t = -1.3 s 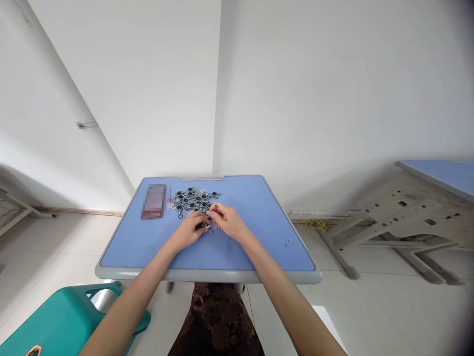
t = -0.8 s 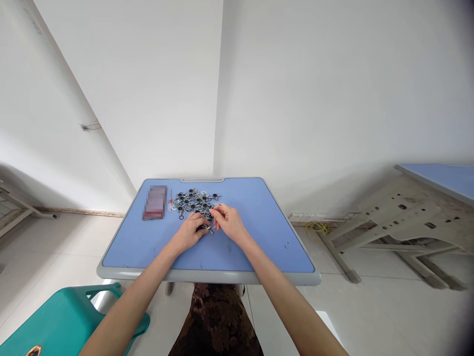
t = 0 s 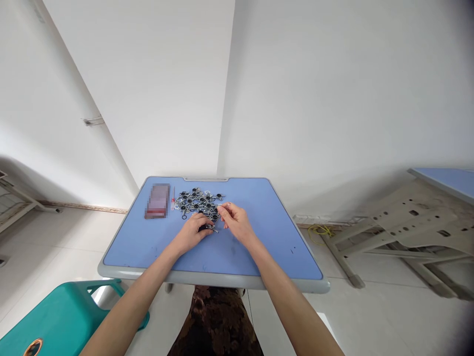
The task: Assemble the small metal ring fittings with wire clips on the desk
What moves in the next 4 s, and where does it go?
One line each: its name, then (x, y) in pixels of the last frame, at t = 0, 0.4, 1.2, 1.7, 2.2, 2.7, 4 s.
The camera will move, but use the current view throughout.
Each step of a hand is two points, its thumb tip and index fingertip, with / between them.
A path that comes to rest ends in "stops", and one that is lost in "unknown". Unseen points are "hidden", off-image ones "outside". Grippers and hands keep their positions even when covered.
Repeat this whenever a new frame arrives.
right hand: (218, 207)/(219, 214) (222, 204)/(223, 216) (222, 206)/(221, 212) (223, 207)/(224, 205) (221, 208)/(222, 207) (218, 211)/(218, 206) (220, 210)/(213, 205)

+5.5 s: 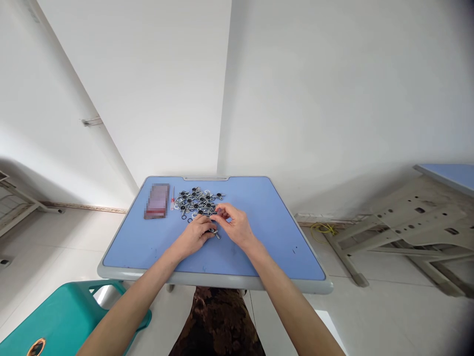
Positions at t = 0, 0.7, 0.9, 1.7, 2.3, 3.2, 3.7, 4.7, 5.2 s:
small metal ring fitting with clip: (213, 231) (212, 228) (210, 224) (208, 221) (208, 223) (206, 221) stops
small screwdriver with red cap: (216, 218) (229, 214) (224, 212) (217, 223) stops
left hand: (215, 233)/(218, 231) (214, 231)/(217, 227) (213, 227)/(215, 223) (211, 224)/(214, 219) (211, 224)/(213, 221) (208, 223)/(214, 219) (208, 222)/(214, 218) (208, 221)/(212, 217) (208, 222)/(209, 218)
right hand: (213, 215)/(214, 213) (231, 200)/(229, 204) (223, 205)/(223, 212) (215, 228)/(214, 234) (218, 226)/(215, 233) (210, 217)/(213, 228) stops

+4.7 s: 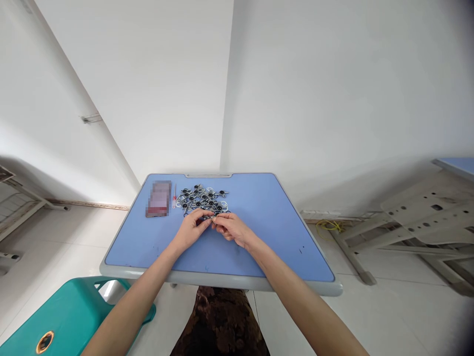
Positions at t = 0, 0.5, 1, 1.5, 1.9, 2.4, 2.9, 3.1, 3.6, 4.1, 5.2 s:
small metal ring fitting with clip: (208, 219) (209, 218) (209, 218) (211, 220) (213, 223) (213, 223) (213, 224) (214, 224) (214, 225) (215, 225) (211, 228)
small screwdriver with red cap: (218, 223) (219, 224) (220, 225) (232, 212) (225, 209) (222, 212) (220, 212) (218, 212) (218, 212) (218, 212) (216, 216)
left hand: (211, 220)/(215, 215) (211, 220)/(212, 217) (211, 220)/(212, 216) (213, 223)/(213, 218) (215, 226)/(216, 222) (215, 227)/(218, 223) (215, 227)/(218, 224) (215, 227)/(219, 224) (216, 228)/(219, 225) (216, 227)/(219, 224) (212, 230)/(216, 229)
right hand: (212, 220)/(216, 227) (212, 219)/(215, 227) (213, 218)/(215, 227) (232, 200)/(227, 200) (226, 204)/(225, 203) (223, 207)/(222, 206) (223, 207)/(220, 205) (221, 211)/(216, 203) (222, 211)/(216, 202) (222, 211)/(215, 201) (216, 213)/(218, 213)

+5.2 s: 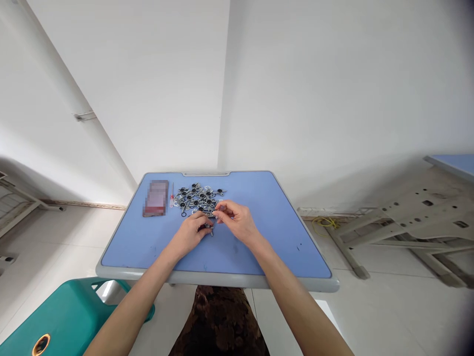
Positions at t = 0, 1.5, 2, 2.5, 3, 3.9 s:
right hand: (215, 212)/(216, 212) (212, 213)/(207, 208) (211, 213)/(208, 209) (204, 215)/(204, 213) (209, 214)/(203, 208) (211, 215)/(207, 209)

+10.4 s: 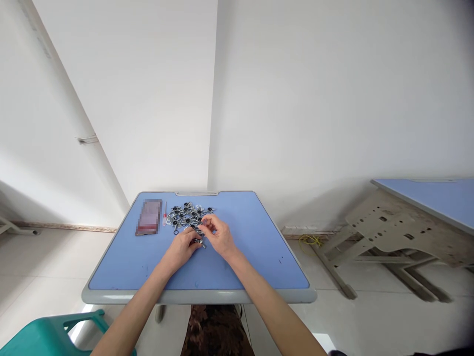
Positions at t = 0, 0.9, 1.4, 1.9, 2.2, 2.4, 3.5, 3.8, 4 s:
right hand: (200, 225)/(200, 223) (201, 226)/(200, 225) (205, 225)/(197, 214) (205, 223)/(197, 219) (205, 224)/(197, 219) (207, 224)/(200, 215) (211, 220)/(207, 213) (209, 222)/(203, 216) (208, 224)/(202, 219)

